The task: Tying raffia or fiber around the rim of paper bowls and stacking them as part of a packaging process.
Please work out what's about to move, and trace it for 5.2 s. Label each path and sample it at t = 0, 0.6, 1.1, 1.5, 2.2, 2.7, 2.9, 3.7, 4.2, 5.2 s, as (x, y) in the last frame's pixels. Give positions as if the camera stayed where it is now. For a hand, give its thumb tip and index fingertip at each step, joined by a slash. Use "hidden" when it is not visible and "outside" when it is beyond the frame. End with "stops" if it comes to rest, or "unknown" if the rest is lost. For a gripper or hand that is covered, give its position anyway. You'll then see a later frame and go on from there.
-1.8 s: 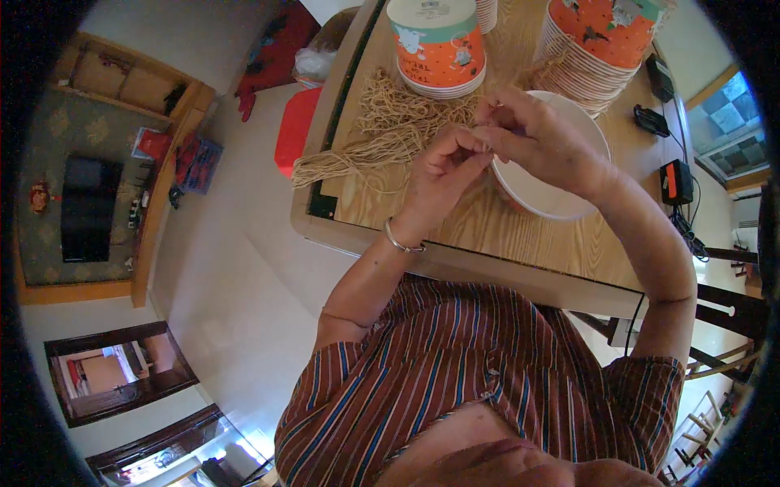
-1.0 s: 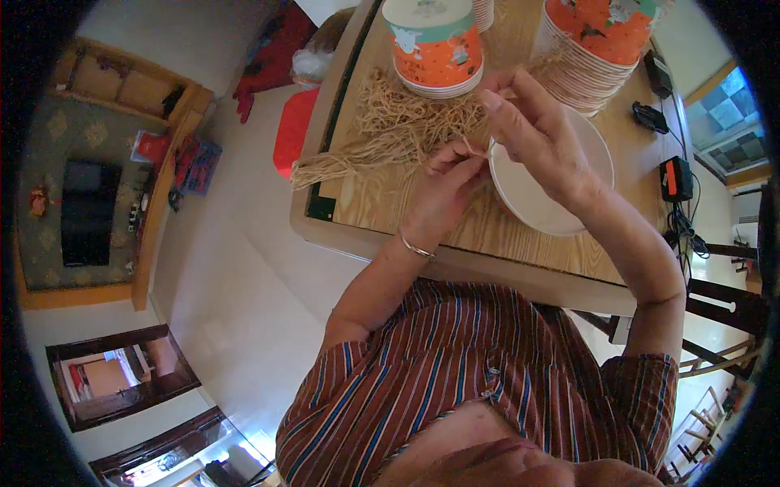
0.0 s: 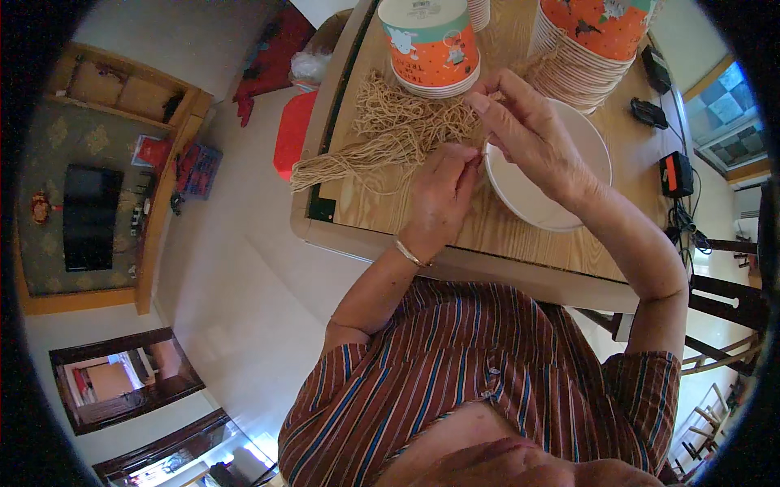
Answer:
paper bowl with white interior: (547, 166) (556, 167) (553, 157) (531, 156) stops
strand of tan twine: (484, 131) (489, 148) (540, 169) (539, 170) (502, 131) (489, 135) (496, 137) (484, 132) (485, 146) (485, 143)
left hand: (470, 166)/(472, 153) (475, 169)/(479, 150) (529, 229)/(543, 212) (557, 233)/(571, 206) (406, 154)/(414, 144) (476, 143)/(485, 128) (473, 149)/(489, 129) (463, 139)/(469, 124) (476, 137)/(466, 152) (472, 146)/(471, 144)
right hand: (474, 107)/(478, 104) (477, 139)/(479, 134) (509, 120)/(504, 118) (510, 138)/(511, 149) (556, 99)/(558, 122) (502, 142)/(487, 90) (492, 142)/(485, 97) (499, 141)/(497, 142) (496, 156)/(498, 153) (500, 150)/(506, 144)

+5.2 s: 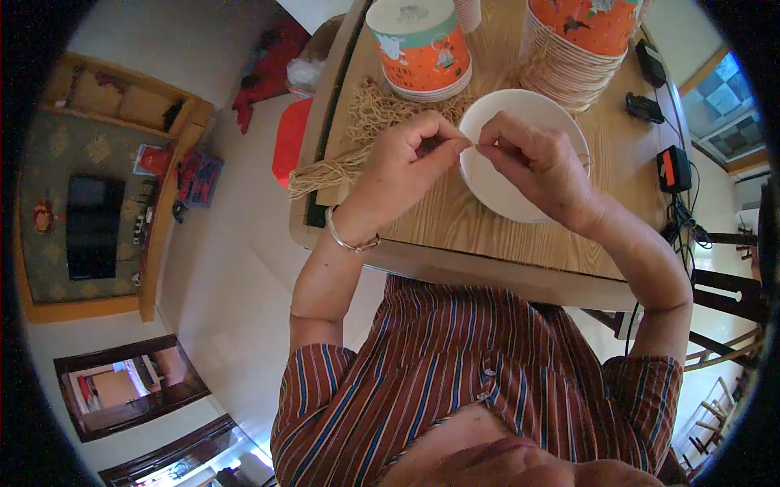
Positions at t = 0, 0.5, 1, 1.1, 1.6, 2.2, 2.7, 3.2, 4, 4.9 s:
strand of tan twine: (474, 146) (470, 139) (472, 156) (471, 157) (469, 157) (469, 159) (467, 158) (464, 157) (445, 137) (573, 150)
left hand: (461, 150)/(460, 148) (446, 138)/(447, 134) (449, 149)/(449, 139) (448, 151)/(449, 141) (449, 151)/(451, 139) (449, 152)/(450, 141) (450, 154)/(452, 140) (449, 151)/(450, 139) (430, 137)/(433, 133) (450, 117)/(454, 113)
right hand: (488, 153)/(495, 146) (486, 147)/(488, 150) (481, 156)/(483, 160) (480, 158)/(480, 162) (477, 155)/(477, 160) (476, 157)/(476, 159) (474, 154)/(472, 158) (472, 153)/(470, 157) (471, 159)/(473, 161) (483, 161)/(473, 140)

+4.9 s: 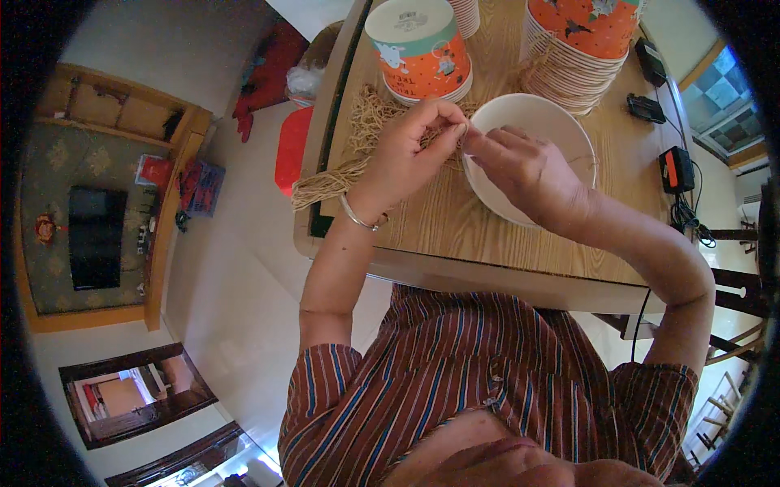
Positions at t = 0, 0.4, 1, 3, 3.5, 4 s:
paper bowl with white interior: (529, 159) (536, 157) (542, 150) (541, 156) stops
strand of tan twine: (578, 158) (578, 156) (586, 130) (581, 143) (580, 139) (585, 151)
left hand: (454, 127)/(458, 123) (469, 127)/(473, 123) (472, 145)/(476, 129) (470, 160)/(467, 154) (472, 165)/(474, 157) (472, 159)/(470, 152)
right hand: (488, 171)/(477, 150) (485, 171)/(476, 152) (490, 148)/(502, 160) (486, 167)/(488, 164) stops

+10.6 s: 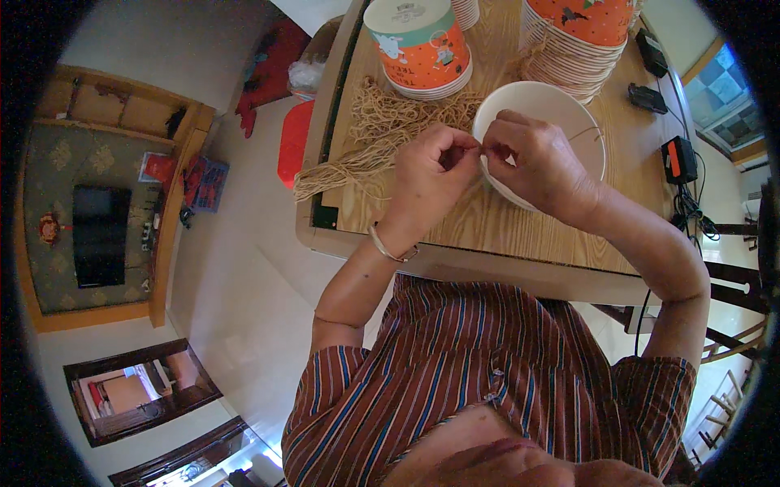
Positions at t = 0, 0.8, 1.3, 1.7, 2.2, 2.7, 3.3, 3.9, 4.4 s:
right hand: (495, 154)/(498, 147) (494, 152)/(495, 158) (488, 159)/(489, 161) (487, 153)/(492, 146) (487, 164)/(492, 154) (489, 152)/(493, 152) (493, 161)/(492, 165) (491, 151)/(496, 155) (494, 146)/(497, 153)

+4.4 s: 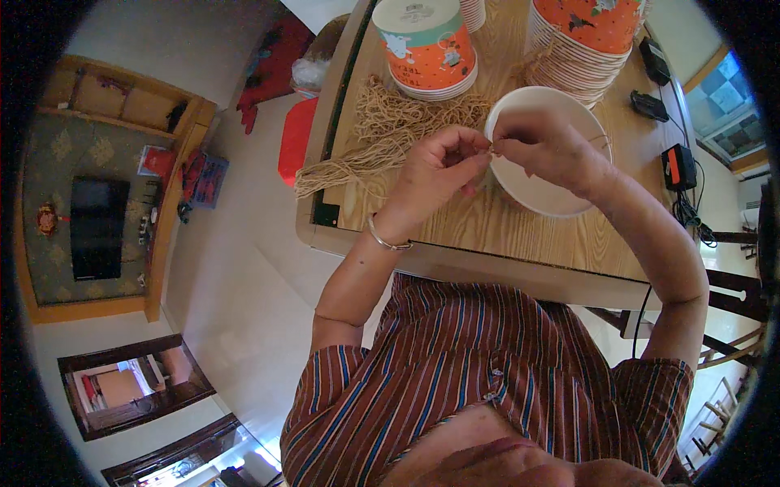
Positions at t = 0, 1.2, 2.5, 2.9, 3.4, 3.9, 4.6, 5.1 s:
paper bowl with white interior: (548, 152) (548, 150) (549, 151) (551, 153) (553, 153) (546, 181) (549, 198) (540, 206)
strand of tan twine: (596, 139) (592, 131) (587, 130) (496, 152) (545, 86) (483, 164) (491, 166) (592, 249)
left hand: (485, 160)/(487, 149) (481, 162)/(478, 157) (489, 161)/(480, 159) (490, 162)/(483, 159) (482, 149)/(483, 149) (472, 144)/(474, 145) (491, 167)/(487, 157) (487, 167)/(484, 167)
right hand: (499, 148)/(502, 155) (500, 142)/(503, 142) (496, 154)/(501, 155) (515, 144)/(513, 132) (560, 74)/(560, 71) (547, 112)/(547, 120) (598, 175)/(615, 189) (599, 219)/(602, 212)

